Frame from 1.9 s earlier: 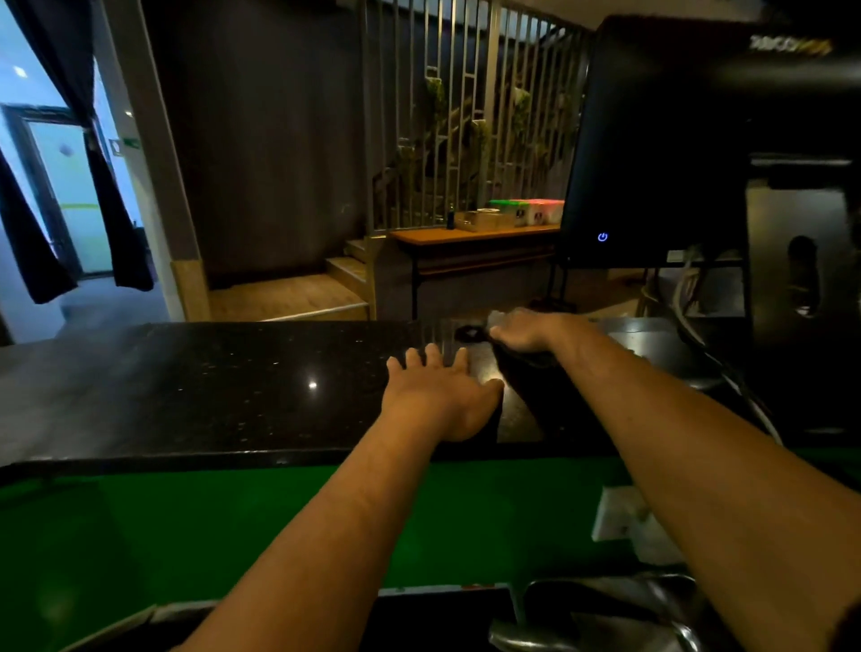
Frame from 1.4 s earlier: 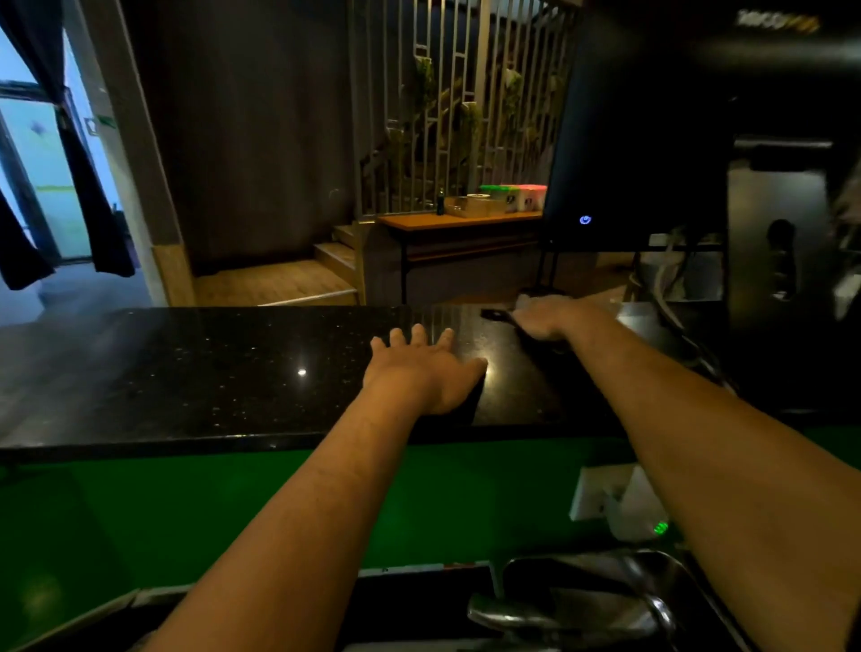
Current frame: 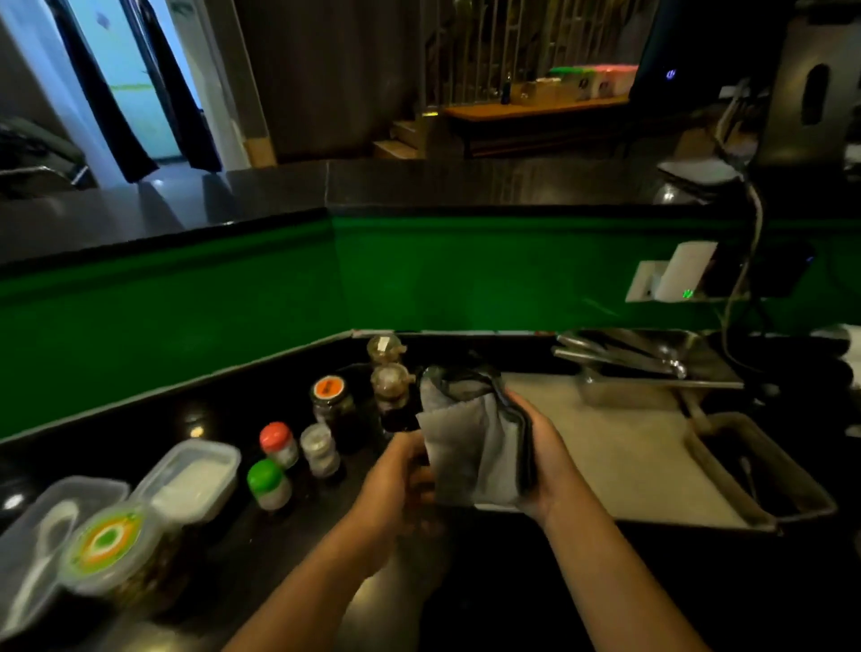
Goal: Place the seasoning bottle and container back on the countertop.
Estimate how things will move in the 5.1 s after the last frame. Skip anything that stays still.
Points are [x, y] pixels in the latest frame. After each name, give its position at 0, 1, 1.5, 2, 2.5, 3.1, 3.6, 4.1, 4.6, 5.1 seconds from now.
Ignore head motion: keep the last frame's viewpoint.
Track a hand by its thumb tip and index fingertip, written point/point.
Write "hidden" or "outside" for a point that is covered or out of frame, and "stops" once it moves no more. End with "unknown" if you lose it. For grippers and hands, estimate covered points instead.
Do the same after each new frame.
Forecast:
grey cleaning rag: [474, 438] [501, 566] [490, 596] [498, 590] [498, 590] [498, 590] hidden hidden hidden hidden
glass cruet of dark sauce: [393, 398] [393, 398] [393, 398] [391, 395] [388, 397] [412, 361] [472, 155] [488, 122] [491, 128] [489, 131]
chrome service bell: [438, 383] [438, 383] [438, 383] [438, 383] [432, 381] [465, 353] [546, 181] [552, 149] [540, 157] [541, 161]
left hand: [423, 437]/[454, 461] [481, 626]/[473, 576] [433, 534]/[410, 486] [412, 413]/[360, 395] [411, 406]/[382, 397] [436, 380]/[407, 368] [501, 170]/[466, 159] [510, 135]/[480, 135] [509, 148]/[479, 140] [476, 196]/[454, 186]
right hand: [494, 385]/[451, 397] [496, 612]/[502, 573] [466, 545]/[475, 513] [435, 420]/[447, 389] [423, 399]/[438, 361] [450, 373]/[468, 328] [518, 198]/[556, 151] [530, 158]/[574, 119] [522, 167]/[556, 132] [524, 184]/[569, 137]

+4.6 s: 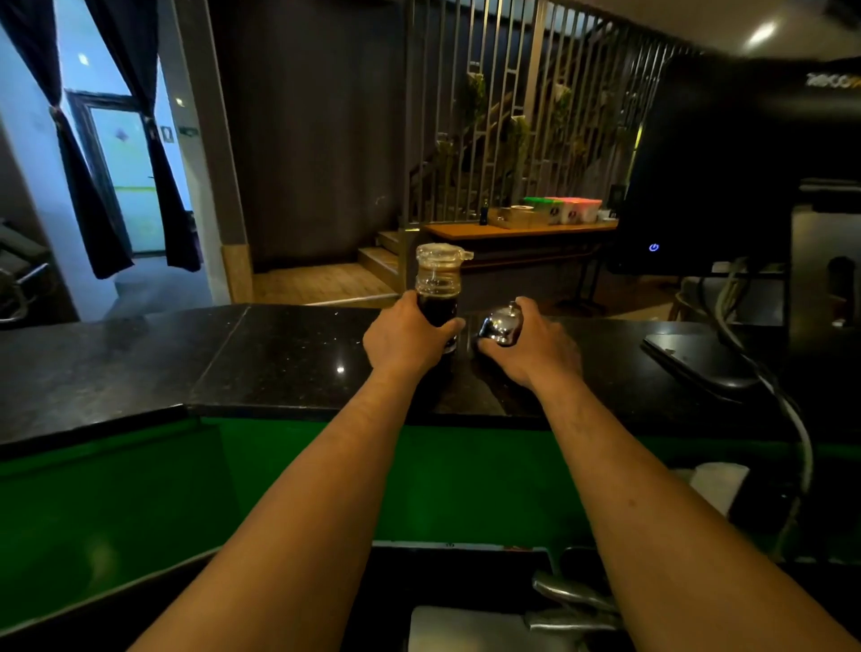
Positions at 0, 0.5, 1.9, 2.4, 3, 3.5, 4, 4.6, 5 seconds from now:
glass cruet with white label on lid: hidden hidden [285, 618] [284, 480] [359, 295] [360, 297] stops
glass jar with orange-labelled lid: hidden hidden outside [105, 523] [276, 280] [295, 288] [284, 302] stops
left hand: [461, 320]/[425, 304] [404, 401]/[380, 375] outside/[168, 615] [160, 523]/[74, 458] [298, 284]/[275, 248] [308, 309]/[286, 257] [145, 518]/[128, 472] outside outside
right hand: [479, 341]/[521, 298] [477, 376]/[535, 318] outside/[289, 578] [205, 512]/[275, 407] [325, 280]/[376, 215] [333, 304]/[385, 229] [218, 492]/[247, 415] outside outside

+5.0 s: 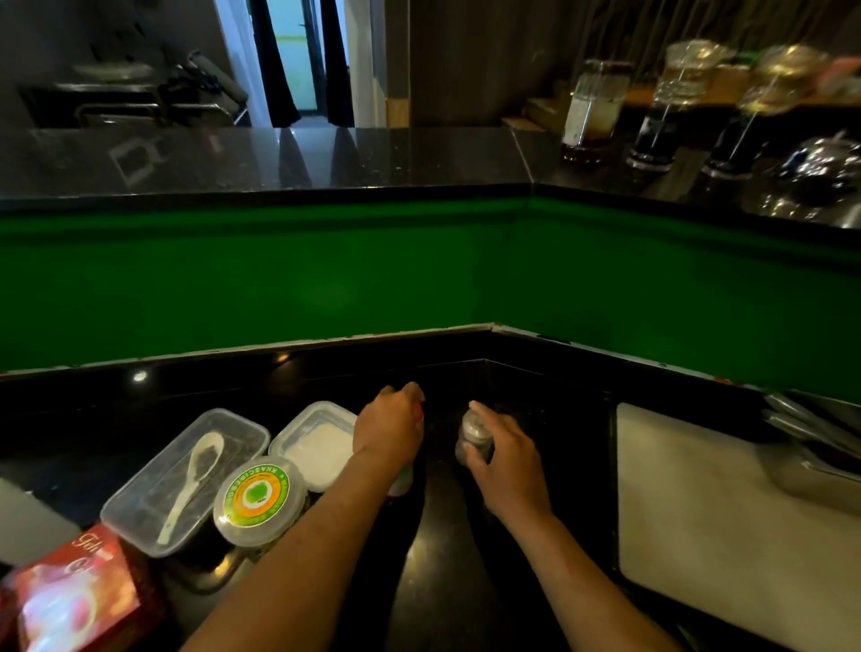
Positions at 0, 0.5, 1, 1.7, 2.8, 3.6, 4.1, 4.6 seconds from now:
red-capped shaker: [417, 410] [453, 184] [470, 104] [459, 120] stops
clear ribbed shaker: [474, 436] [554, 170] [519, 117] stops
green-capped shaker: [401, 481] [401, 481] [401, 481] [401, 481] [412, 460] [420, 111] [399, 115] [399, 114]
small plastic tub of white seasoning: [319, 445] [319, 445] [319, 445] [319, 445] [345, 425] [312, 109] [337, 124] [339, 117]
left hand: [418, 415]/[420, 393] [471, 176]/[460, 132] [476, 98]/[469, 80] [460, 178]/[446, 143] [364, 466]/[345, 384] [330, 166]/[334, 50] [349, 150]/[358, 83] [344, 147]/[346, 82]
right hand: [466, 446]/[471, 401] [537, 178]/[556, 128] [513, 108]/[529, 73] [507, 187]/[522, 130] [404, 470]/[402, 439] [408, 105]/[415, 67] [394, 128]/[399, 76] [398, 137]/[404, 71]

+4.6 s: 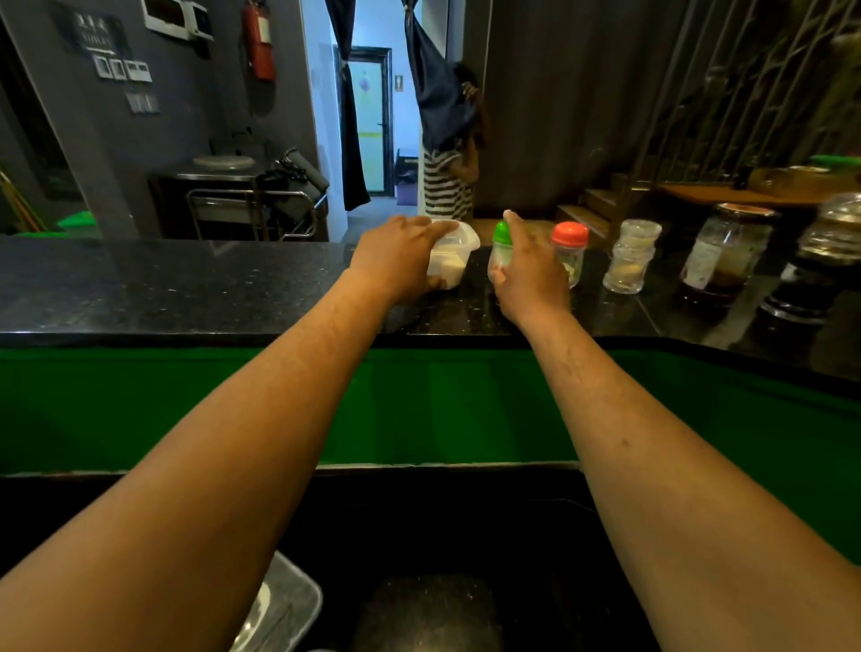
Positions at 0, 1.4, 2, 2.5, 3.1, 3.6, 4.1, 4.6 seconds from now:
rectangular plastic container with spoon: [278, 608] [242, 633] [211, 544] [123, 206] [213, 229] [216, 232] [211, 248] [211, 248]
round jar with green and orange lid label: hidden outside [375, 581] [298, 247] [318, 226] [318, 223] [325, 228] [325, 228]
left hand: [444, 280]/[451, 217] outside/[237, 605] [225, 638]/[197, 526] [163, 270]/[91, 198] [254, 263]/[198, 232] [259, 273]/[200, 226] [111, 468]/[96, 409] outside
right hand: [499, 269]/[512, 209] outside [330, 631]/[387, 530] [238, 243]/[314, 172] [283, 251]/[341, 162] [288, 267]/[344, 164] [210, 416]/[247, 359] outside

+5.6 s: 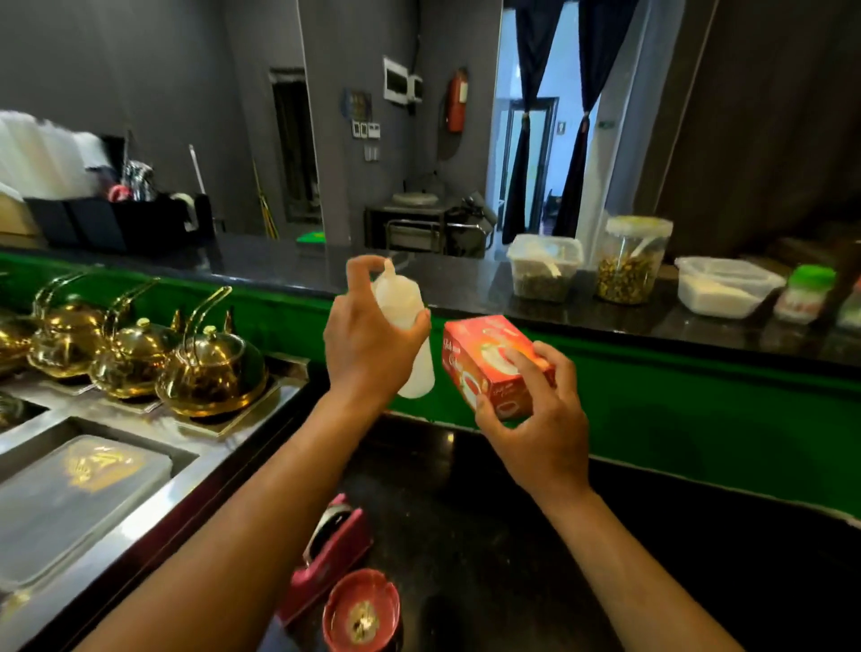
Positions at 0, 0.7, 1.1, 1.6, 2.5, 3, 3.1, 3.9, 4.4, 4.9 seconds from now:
red tea box: [495, 364] [469, 265] [477, 260] stops
white squeeze bottle: [405, 329] [410, 234] [422, 223] [426, 231] [429, 239] stops
pink tape dispenser: [327, 554] [327, 554] [327, 554] [327, 554] [327, 554] [320, 544] [319, 544] [273, 303] [300, 229] [323, 236]
round red ashtray: [362, 614] [362, 614] [362, 614] [362, 614] [362, 614] [357, 613] [358, 612] [359, 329] [356, 252] [370, 252]
left hand: [428, 312]/[384, 270] [428, 217]/[398, 182] [435, 241]/[406, 223] [435, 257]/[412, 233] [311, 546]/[283, 499] [308, 602]/[285, 562] [307, 595]/[288, 563] [272, 325]/[253, 330] [305, 239]/[287, 248] [326, 243]/[305, 250]
right hand: [481, 399]/[508, 351] [438, 270]/[463, 249] [449, 269]/[474, 243] [453, 273]/[479, 241] [380, 510]/[403, 474] outside/[374, 563] outside/[374, 564] [322, 348]/[372, 313] [331, 262]/[360, 254] [345, 260]/[387, 244]

